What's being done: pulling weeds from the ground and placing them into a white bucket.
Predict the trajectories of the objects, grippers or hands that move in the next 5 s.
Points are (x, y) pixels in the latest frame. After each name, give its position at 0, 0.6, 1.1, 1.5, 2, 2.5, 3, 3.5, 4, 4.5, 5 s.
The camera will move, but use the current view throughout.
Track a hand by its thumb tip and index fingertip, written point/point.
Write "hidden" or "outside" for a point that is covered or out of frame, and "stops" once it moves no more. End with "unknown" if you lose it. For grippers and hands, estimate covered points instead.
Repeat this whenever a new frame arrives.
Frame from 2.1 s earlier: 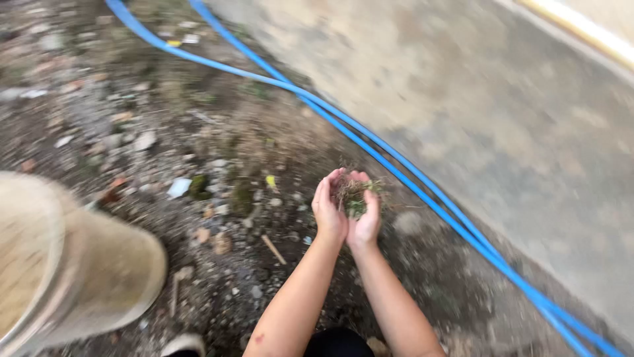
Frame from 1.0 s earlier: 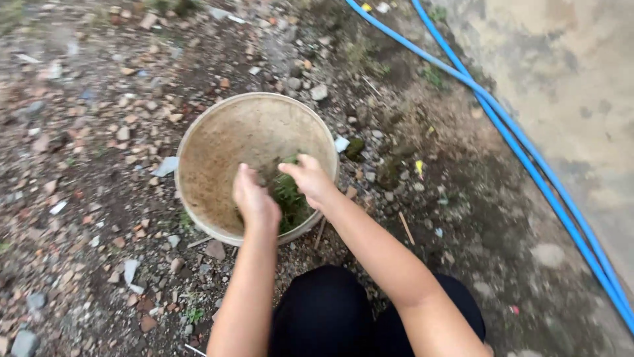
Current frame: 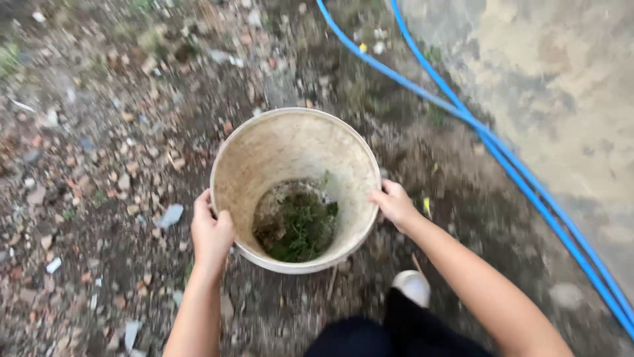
white plastic bucket: (295, 190) (273, 153) (276, 136) (271, 121) (258, 49) (240, 56) (288, 106) stops
left hand: (222, 213)/(212, 193) (210, 154)/(205, 139) (245, 112)/(227, 95) (229, 116)/(186, 103) (203, 62)/(206, 61) (191, 57)/(194, 59) (363, 63)/(366, 48) (437, 170)/(438, 165) (418, 192)/(423, 191) (415, 171)/(418, 168) (407, 179)/(407, 178)
right hand: (370, 195)/(364, 187) (349, 145)/(347, 141) (348, 126)/(349, 122) (358, 113)/(366, 125) (329, 67)/(327, 73) (306, 67)/(311, 75) (406, 149)/(409, 148) (454, 226)/(456, 227) (427, 220)/(440, 214) (427, 213)/(431, 218) (433, 213)/(428, 223)

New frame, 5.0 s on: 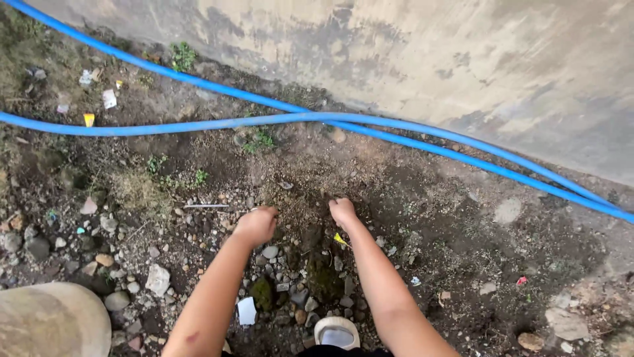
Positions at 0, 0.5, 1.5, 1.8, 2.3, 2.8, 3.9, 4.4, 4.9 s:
bunch of weeds with soil and roots: hidden hidden hidden hidden hidden hidden (178, 169) (132, 180) (158, 216)
left hand: (273, 221)/(274, 215) (283, 192)/(282, 180) (281, 201)/(278, 200) (280, 205)/(282, 197) (290, 203)/(282, 195) (290, 205)/(286, 206) (180, 196)/(167, 182) (127, 167)/(125, 162) (164, 213)/(162, 209)
right hand: (328, 199)/(333, 210) (344, 204)/(351, 209) (317, 190)/(318, 185) (317, 189)/(322, 189) (314, 174)/(317, 169) (321, 163)/(318, 153) (185, 171)/(178, 161) (138, 162)/(138, 142) (209, 196)/(199, 179)

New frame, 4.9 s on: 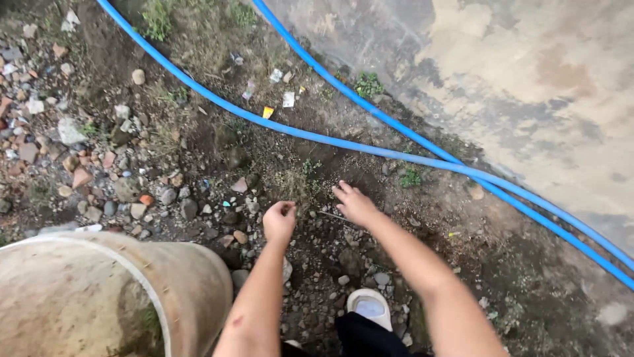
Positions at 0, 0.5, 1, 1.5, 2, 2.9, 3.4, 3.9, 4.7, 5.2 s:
bunch of weeds with soil and roots: (288, 209) (293, 208) (298, 207) (303, 206) (282, 206) (238, 222) (240, 226) (244, 222) (238, 226) (237, 225)
left hand: (295, 208)/(292, 204) (290, 191)/(284, 178) (296, 193)/(292, 192) (306, 204)/(307, 205) (285, 199)/(286, 200) (236, 210)/(241, 208) (242, 215)/(246, 214) (244, 209)/(248, 210) (241, 218)/(239, 218) (240, 217)/(239, 217)
right hand: (337, 206)/(332, 186) (337, 206)/(335, 200) (328, 207)/(330, 209) (308, 196)/(311, 203) (288, 215)/(281, 210) (304, 205)/(310, 203) (317, 207)/(317, 206) (312, 192)/(313, 203) (294, 215)/(276, 203) (303, 196)/(299, 191)

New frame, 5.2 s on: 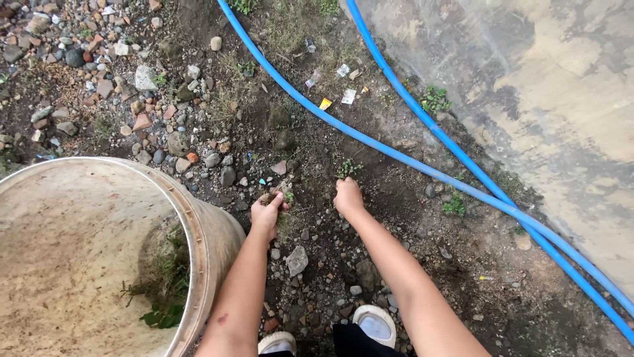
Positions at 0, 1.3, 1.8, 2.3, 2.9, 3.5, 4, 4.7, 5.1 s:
bunch of weeds with soil and roots: (276, 200) (276, 201) (277, 202) (309, 178) (339, 187) (373, 183) (377, 209) (389, 221) (380, 221)
blue hose with white tape: (421, 167) (421, 167) (421, 167) (421, 167) (421, 169) (441, 252) stops
plain blue hose: (433, 127) (433, 127) (433, 127) (433, 127) (434, 129) (398, 155) stops
left hand: (281, 193)/(280, 193) (284, 205)/(281, 203) (284, 203)/(283, 200) (314, 179)/(315, 181) (336, 187)/(333, 185) (374, 179)/(372, 176) (373, 202)/(375, 203) (389, 214)/(390, 213) (381, 215)/(381, 213)
right hand: (344, 191)/(341, 185) (346, 185)/(346, 180) (347, 179)/(344, 180) (317, 190)/(318, 186) (501, 210)/(507, 194) (426, 252)/(436, 249) (452, 224)/(453, 220) (453, 222)/(449, 222) (439, 218)/(427, 198)

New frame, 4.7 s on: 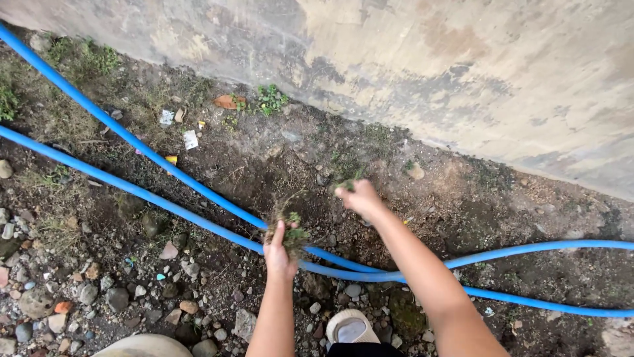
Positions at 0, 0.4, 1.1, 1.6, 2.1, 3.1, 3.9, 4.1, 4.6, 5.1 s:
bunch of weeds with soil and roots: (286, 228) (284, 230) (279, 227) (289, 223) (282, 232) (283, 229) (279, 229) (281, 225) (306, 208) (338, 196)
left hand: (282, 222)/(284, 219) (281, 224)/(280, 222) (275, 223)/(275, 222) (291, 221)/(289, 217) (282, 223)/(276, 222) (287, 221)/(282, 219) (281, 222)/(276, 220) (283, 220)/(279, 218) (310, 200)/(303, 195) (334, 186)/(325, 176)
right hand: (337, 192)/(337, 193) (322, 199)/(301, 190) (340, 170)/(340, 172) (305, 229)/(299, 223) (351, 176)/(353, 166) (360, 191)/(361, 200) (342, 173)/(342, 173) (337, 178)/(341, 176) (350, 170)/(346, 175) (352, 209)/(342, 168)

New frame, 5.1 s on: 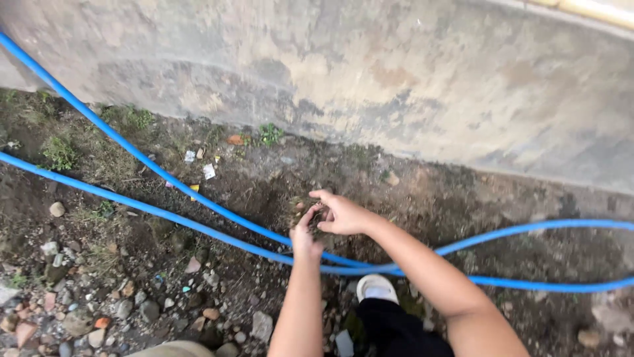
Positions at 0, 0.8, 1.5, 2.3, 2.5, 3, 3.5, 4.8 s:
bunch of weeds with soil and roots: (313, 216) (208, 203) (223, 212) (219, 210) (211, 215) (209, 217) (244, 206) (249, 203)
left hand: (312, 208)/(304, 201) (212, 193)/(198, 191) (234, 207)/(228, 201) (225, 204)/(220, 203) (217, 208)/(212, 207) (217, 210)/(212, 209) (244, 193)/(243, 195) (254, 195)/(249, 192)
right hand: (322, 224)/(312, 192) (291, 178)/(274, 169) (285, 160)/(291, 157) (243, 182)/(233, 179) (273, 163)/(253, 156) (271, 164)/(271, 163) (253, 201)/(250, 200) (306, 166)/(309, 162)

